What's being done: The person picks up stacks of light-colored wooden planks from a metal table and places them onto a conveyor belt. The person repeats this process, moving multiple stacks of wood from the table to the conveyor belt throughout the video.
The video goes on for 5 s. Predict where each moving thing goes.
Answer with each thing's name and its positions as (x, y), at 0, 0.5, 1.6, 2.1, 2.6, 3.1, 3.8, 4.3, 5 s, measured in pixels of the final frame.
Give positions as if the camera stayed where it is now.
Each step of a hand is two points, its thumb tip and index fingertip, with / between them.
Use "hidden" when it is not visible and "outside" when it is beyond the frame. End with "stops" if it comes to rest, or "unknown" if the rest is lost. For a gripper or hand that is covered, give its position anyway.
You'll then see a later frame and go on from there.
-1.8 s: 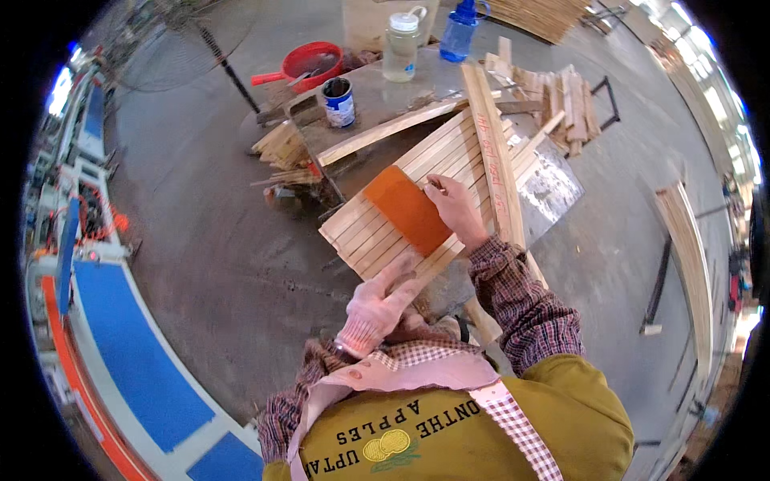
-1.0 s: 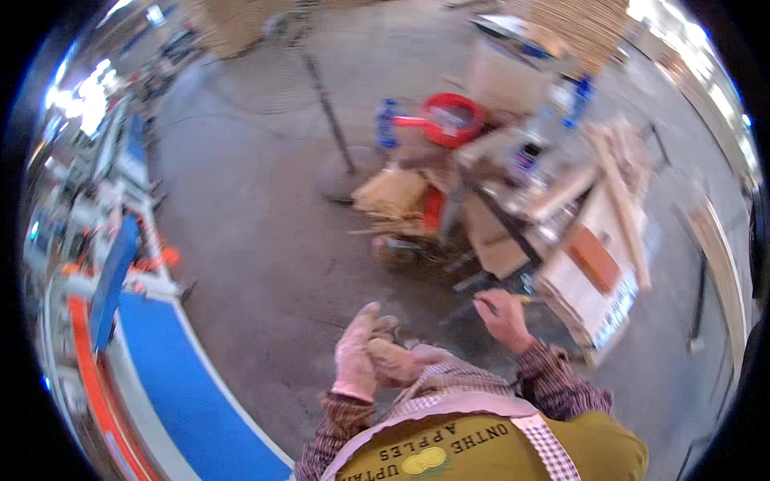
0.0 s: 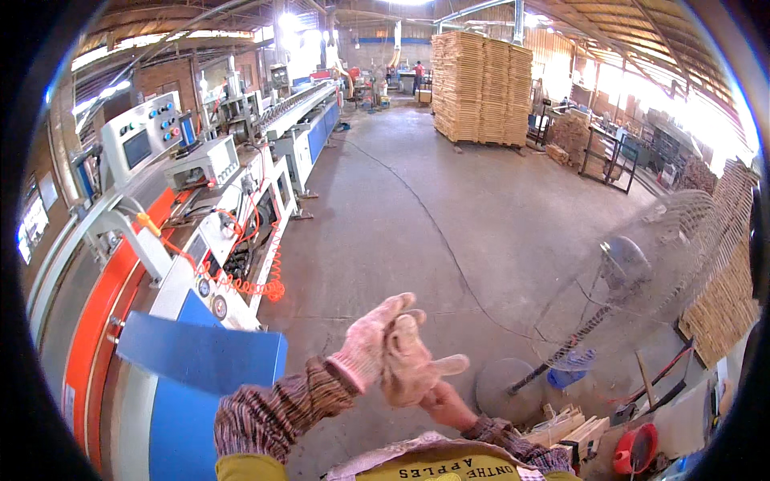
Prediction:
left hand: (395, 299)/(410, 300) (353, 212)/(367, 211) (367, 148)/(369, 149) (369, 129)/(369, 130) (374, 117)/(374, 118) (364, 107)/(363, 109) (370, 102)/(369, 103) (387, 96)/(388, 97) (390, 92)/(391, 92)
right hand: (412, 399)/(407, 383) (391, 243)/(387, 237) (368, 146)/(368, 149) (372, 129)/(372, 130) (375, 116)/(375, 117) (378, 73)/(378, 67) (390, 69)/(391, 63) (404, 88)/(405, 89) (394, 88)/(394, 88)

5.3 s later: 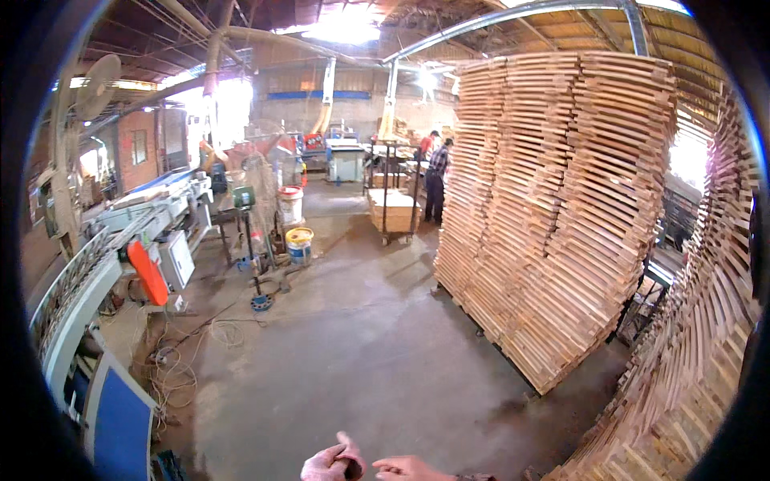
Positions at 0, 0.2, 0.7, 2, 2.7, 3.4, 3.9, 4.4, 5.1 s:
left hand: (344, 458)/(345, 446) (376, 402)/(378, 391) (351, 289)/(352, 288) (344, 204)/(346, 204) (359, 175)/(360, 175) (341, 171)/(342, 173) (344, 164)/(344, 165) (340, 159)/(340, 159) (350, 152)/(351, 151)
right hand: (379, 476)/(373, 465) (408, 422)/(406, 414) (377, 277)/(373, 280) (356, 196)/(353, 199) (353, 178)/(351, 179) (339, 167)/(338, 168) (342, 161)/(339, 164) (342, 155)/(337, 157) (349, 149)/(347, 148)

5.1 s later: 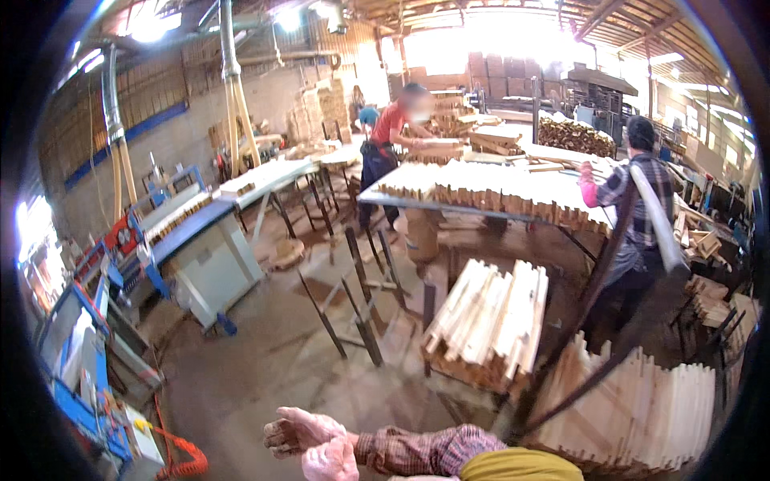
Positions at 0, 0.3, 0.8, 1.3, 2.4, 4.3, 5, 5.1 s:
left hand: (350, 439)/(347, 429) (298, 372)/(297, 360) (259, 325)/(263, 327) (249, 286)/(250, 291) (274, 234)/(273, 236) (291, 214)/(293, 217) (264, 207)/(260, 203) (252, 206)/(244, 203)
right hand: (313, 421)/(280, 412) (342, 256)/(309, 249) (300, 269)/(300, 266) (257, 274)/(258, 275) (279, 219)/(278, 221) (300, 224)/(299, 229) (303, 215)/(302, 217) (291, 211)/(290, 213)

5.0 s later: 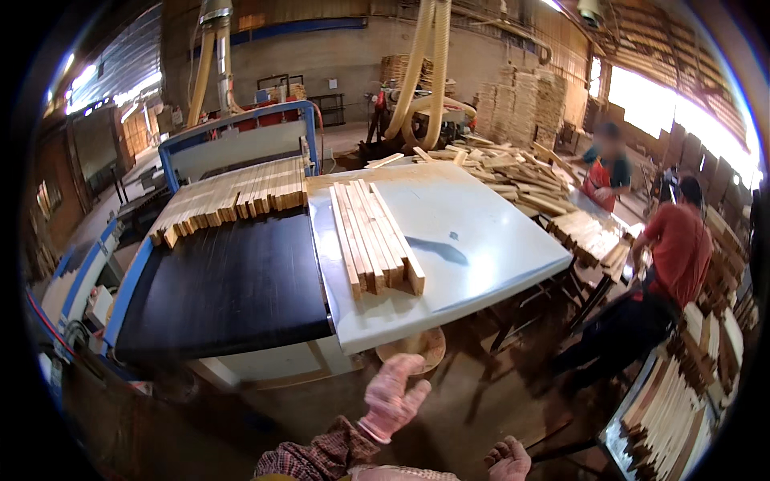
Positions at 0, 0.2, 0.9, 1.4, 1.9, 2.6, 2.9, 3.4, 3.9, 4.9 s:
wide stack of light wooden planks: (374, 237) (374, 237) (374, 237) (374, 237) (374, 237) (374, 237) (374, 237) (374, 237) (403, 227) (383, 246)
left hand: (425, 383)/(418, 362) (386, 335)/(362, 311) (365, 299)/(348, 277) (359, 302)/(343, 280) (359, 302)/(341, 282) (367, 304)/(347, 285) (364, 305)/(344, 284) (372, 310)/(348, 290) (341, 279)/(320, 272) (343, 283)/(318, 278)
right hand: (513, 439)/(507, 439) (495, 420)/(488, 420) (429, 385)/(422, 386) (629, 410)/(624, 396) (433, 398)/(422, 395) (430, 388)/(417, 387) (416, 376)/(405, 373) (427, 256)/(422, 252) (480, 206)/(483, 203) (473, 237)/(482, 236)

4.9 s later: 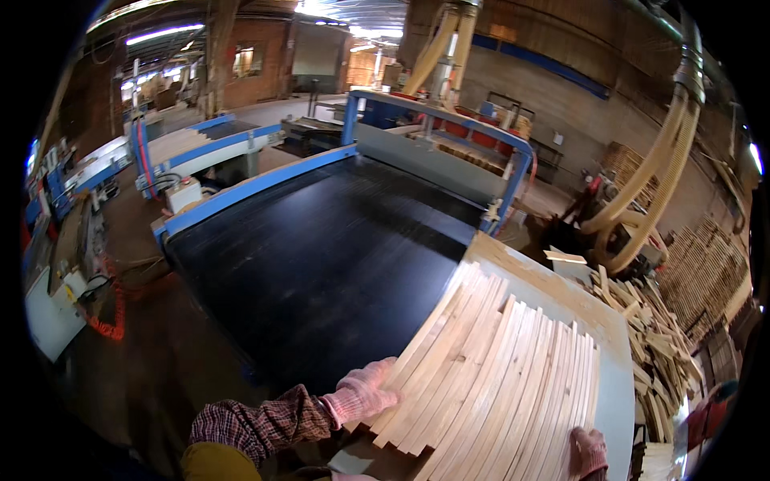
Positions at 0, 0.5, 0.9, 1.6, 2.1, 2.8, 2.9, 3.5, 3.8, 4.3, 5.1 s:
wide stack of light wooden planks: (487, 385) (382, 343) (258, 261) (248, 243) stops
left hand: (402, 396)/(389, 361) (285, 346)/(288, 312) (199, 249)/(195, 228) (167, 270)/(171, 245) outside unknown
right hand: (576, 435)/(584, 438) (517, 411)/(525, 413) (350, 312)/(366, 332) (280, 301)/(289, 307) outside unknown

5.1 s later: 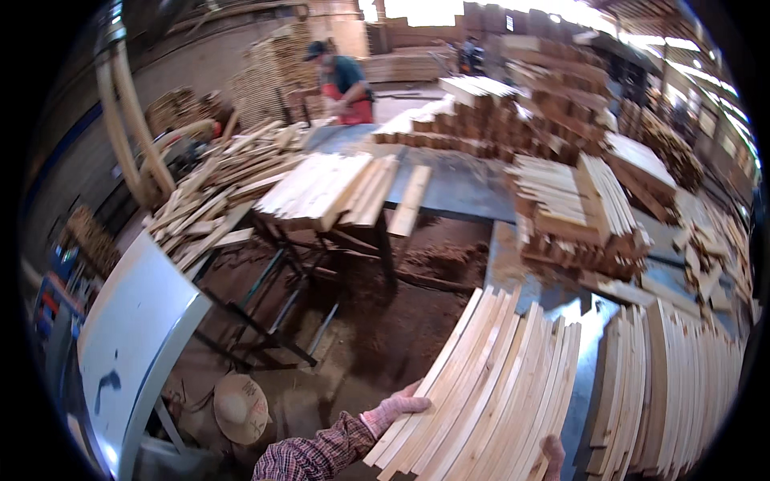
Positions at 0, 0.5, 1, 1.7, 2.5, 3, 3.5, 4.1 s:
stack of light wooden planks: (493, 391) (248, 382) (113, 406) hidden hidden hidden hidden hidden
narrow bunch of wooden planks: hidden hidden hidden hidden (105, 436) (105, 398) (108, 389) (86, 408)
left hand: (428, 402)/(435, 384) (211, 424)/(218, 384) (113, 428)/(115, 413) unknown
right hand: (550, 438)/(538, 436) (381, 431)/(377, 416) (133, 365)/(141, 368) (95, 417)/(107, 414) (97, 450)/(104, 443) (100, 410)/(104, 402) (106, 402)/(102, 385) (76, 410)/(75, 392)

